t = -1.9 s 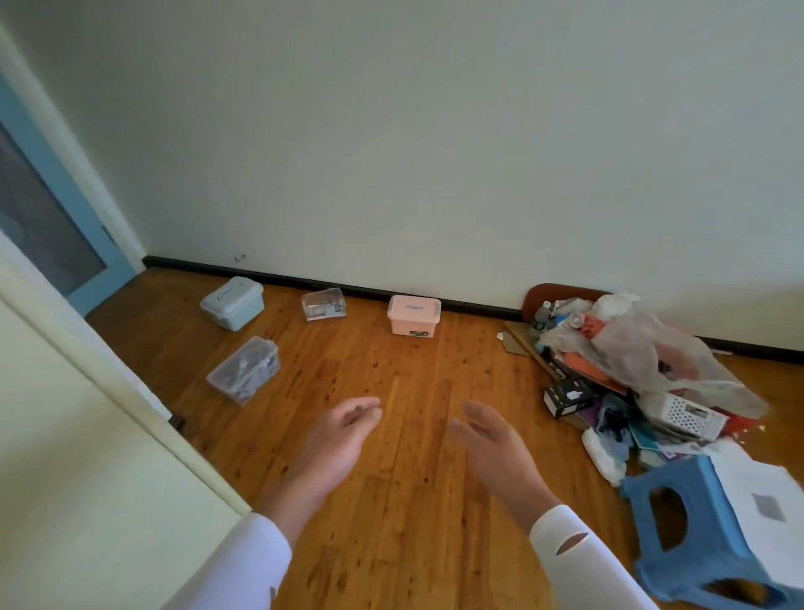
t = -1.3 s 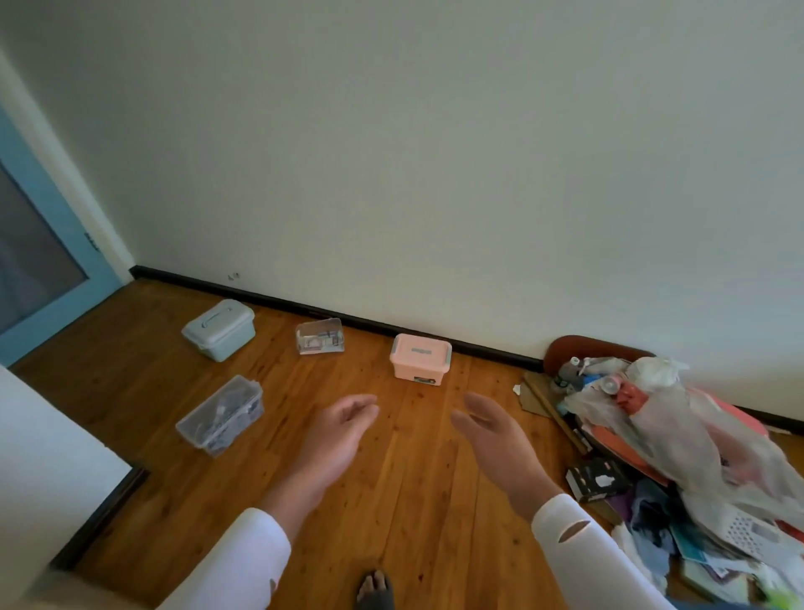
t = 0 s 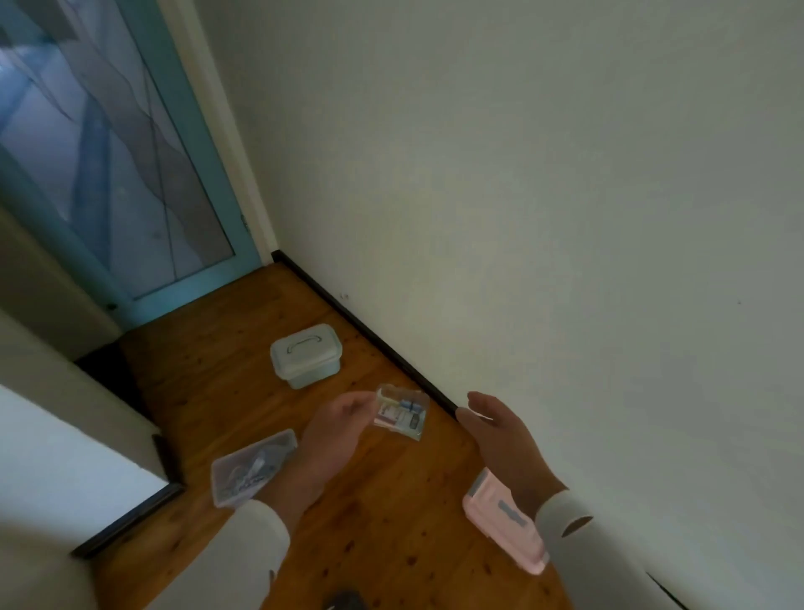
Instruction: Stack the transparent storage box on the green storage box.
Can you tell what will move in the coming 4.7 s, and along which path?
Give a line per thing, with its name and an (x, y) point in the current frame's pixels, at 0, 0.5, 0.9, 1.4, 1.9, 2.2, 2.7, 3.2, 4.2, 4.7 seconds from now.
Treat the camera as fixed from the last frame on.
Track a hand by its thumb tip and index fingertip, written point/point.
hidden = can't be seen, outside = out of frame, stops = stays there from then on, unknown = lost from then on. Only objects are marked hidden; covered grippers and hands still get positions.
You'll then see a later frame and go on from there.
transparent storage box with drink straws: (401, 411) (401, 411) (401, 411) (401, 411) (401, 411) (401, 411) (401, 411) (399, 410) (395, 397) (387, 378)
left hand: (373, 398)/(380, 397) (364, 305)/(369, 302) (329, 279)/(335, 281) (357, 308)/(360, 309) (378, 352)/(381, 352) (385, 370)/(388, 371) (376, 391)/(369, 385) (383, 397)/(376, 398) (381, 390)/(377, 391) (369, 375)/(369, 375)
right hand: (458, 406)/(463, 395) (433, 313)/(440, 308) (397, 281)/(406, 281) (412, 312)/(419, 314) (417, 357)/(416, 357) (418, 375)/(421, 376) (416, 398)/(422, 399) (415, 405)/(426, 412) (410, 395)/(412, 395) (402, 373)/(405, 374)

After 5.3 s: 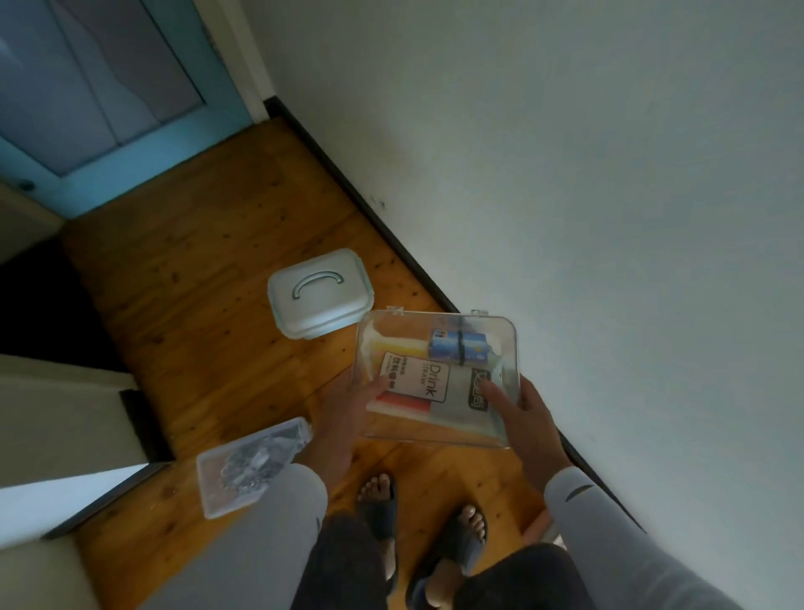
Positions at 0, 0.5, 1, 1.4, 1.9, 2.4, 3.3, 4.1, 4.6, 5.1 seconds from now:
transparent storage box with drink straws: (437, 376) (360, 463) hidden hidden hidden hidden hidden hidden hidden hidden
left hand: (388, 370)/(382, 366) (305, 429)/(304, 413) outside unknown
right hand: (486, 382)/(486, 373) (471, 434)/(464, 400) outside outside unknown

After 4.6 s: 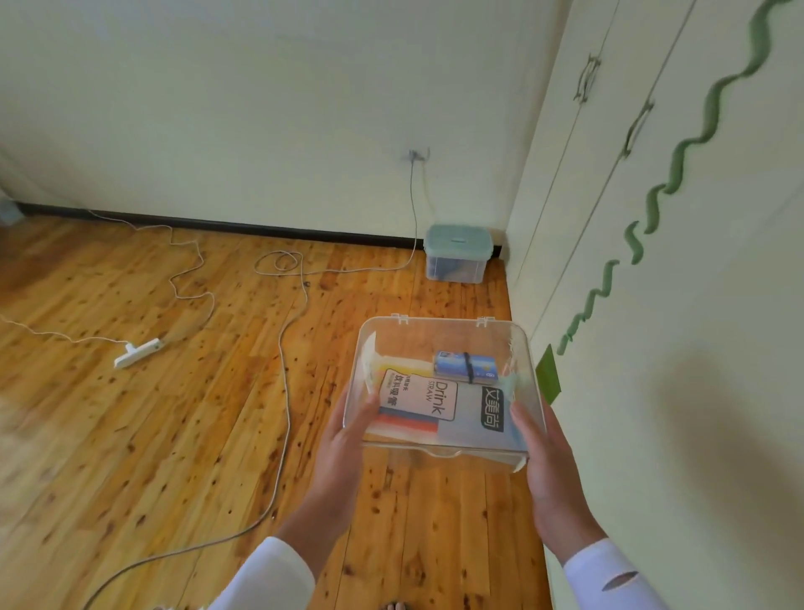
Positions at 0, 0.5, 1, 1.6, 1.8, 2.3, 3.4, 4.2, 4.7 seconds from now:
transparent storage box with drink straws: (443, 387) (432, 285) (449, 209) (438, 158) (436, 153) (454, 146) (466, 158) (463, 202) (461, 226)
left hand: (377, 394)/(372, 371) (382, 276)/(380, 266) (418, 197)/(416, 191) (412, 145)/(412, 147) (410, 137)/(410, 141) (431, 136)/(429, 135) (447, 148)/(446, 143) (446, 196)/(445, 191) (444, 220)/(443, 215)
right hand: (515, 402)/(512, 375) (481, 278)/(479, 273) (488, 195)/(484, 196) (464, 142)/(464, 140) (460, 140)/(460, 137) (478, 127)/(477, 129) (485, 146)/(488, 144) (480, 193)/(481, 190) (475, 218)/(477, 217)

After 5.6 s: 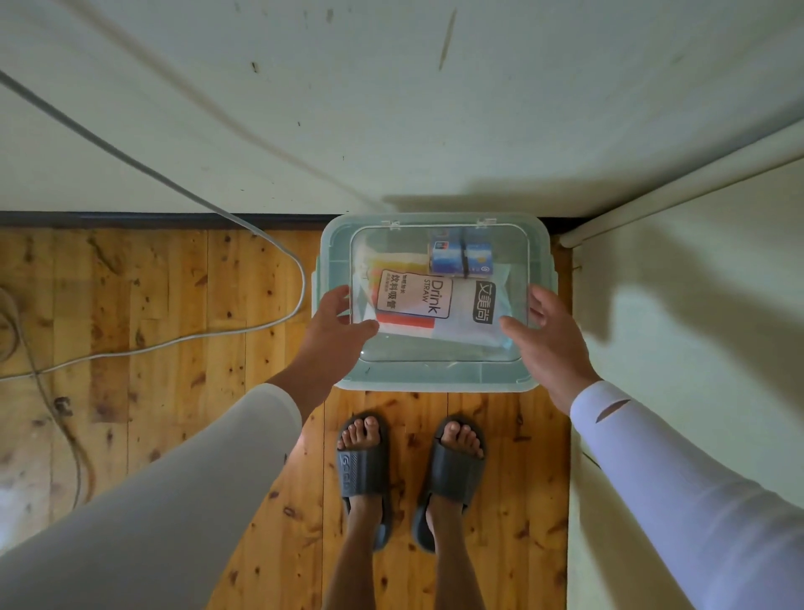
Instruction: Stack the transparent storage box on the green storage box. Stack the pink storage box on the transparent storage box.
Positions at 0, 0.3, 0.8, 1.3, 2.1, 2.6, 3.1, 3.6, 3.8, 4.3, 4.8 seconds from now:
left hand: (375, 320)/(356, 286) (355, 326)/(347, 292) (378, 377)/(390, 343) (320, 598)/(366, 482) unknown
right hand: (502, 312)/(515, 287) (519, 322)/(528, 298) (508, 390)/(518, 351) outside/(592, 539) unknown

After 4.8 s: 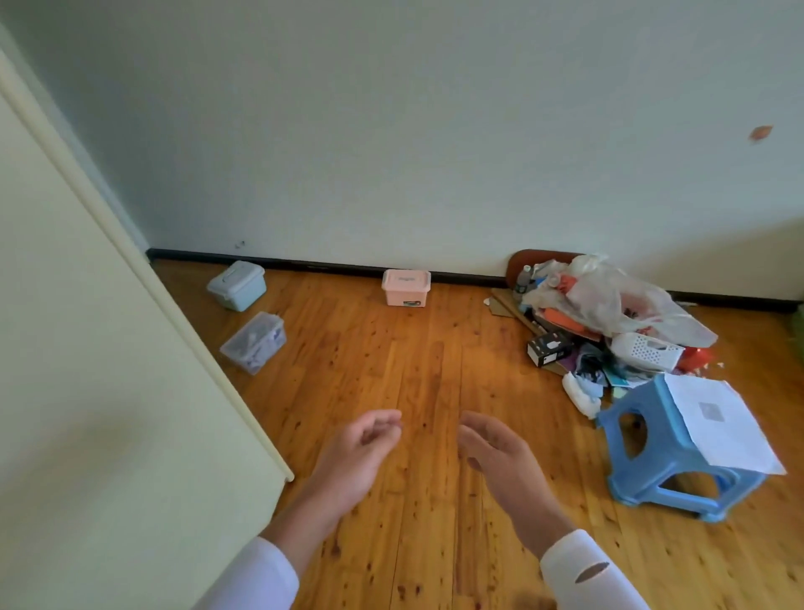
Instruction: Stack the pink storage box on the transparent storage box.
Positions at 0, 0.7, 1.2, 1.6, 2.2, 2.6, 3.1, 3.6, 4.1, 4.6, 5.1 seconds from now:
left hand: (398, 422)/(406, 411) (404, 235)/(409, 232) (416, 192)/(420, 189) (415, 176)/(417, 175) (385, 165)/(387, 164) (386, 177)/(388, 176) (394, 226)/(395, 225) (395, 257)/(395, 257) (389, 272)/(381, 268) (389, 274)/(384, 275) (385, 265)/(380, 266)
right hand: (462, 424)/(459, 408) (438, 237)/(438, 234) (443, 191)/(442, 190) (438, 176)/(437, 173) (410, 163)/(410, 161) (411, 175)/(411, 176) (418, 227)/(418, 228) (420, 259)/(424, 260) (420, 272)/(431, 273) (417, 275)/(429, 277) (416, 265)/(426, 265)

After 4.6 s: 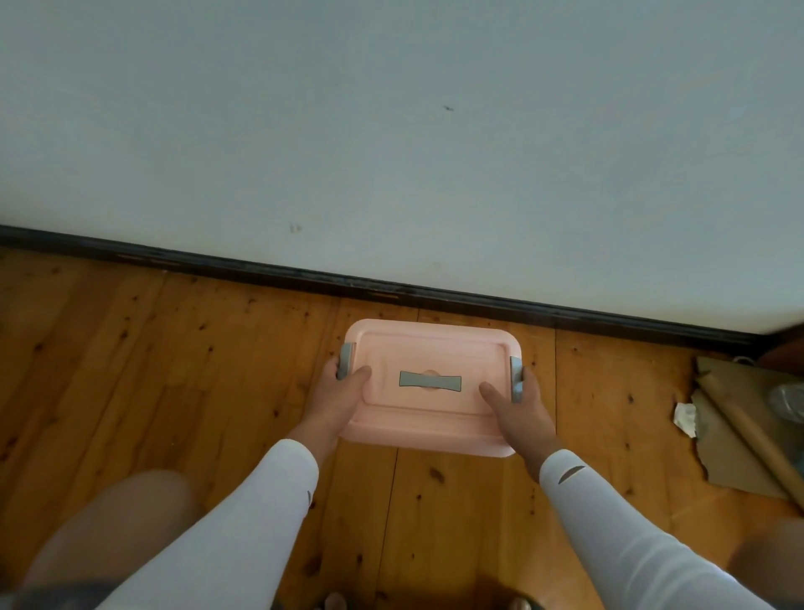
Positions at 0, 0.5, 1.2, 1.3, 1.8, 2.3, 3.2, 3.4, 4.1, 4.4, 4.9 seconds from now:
pink storage box with grey handle: (431, 386) (426, 383) (358, 417) (303, 430) hidden hidden hidden hidden hidden hidden hidden
left hand: (368, 368)/(348, 352) (345, 368)/(326, 350) outside unknown
right hand: (481, 380)/(520, 366) (487, 375)/(525, 352) (569, 319)/(637, 250) unknown

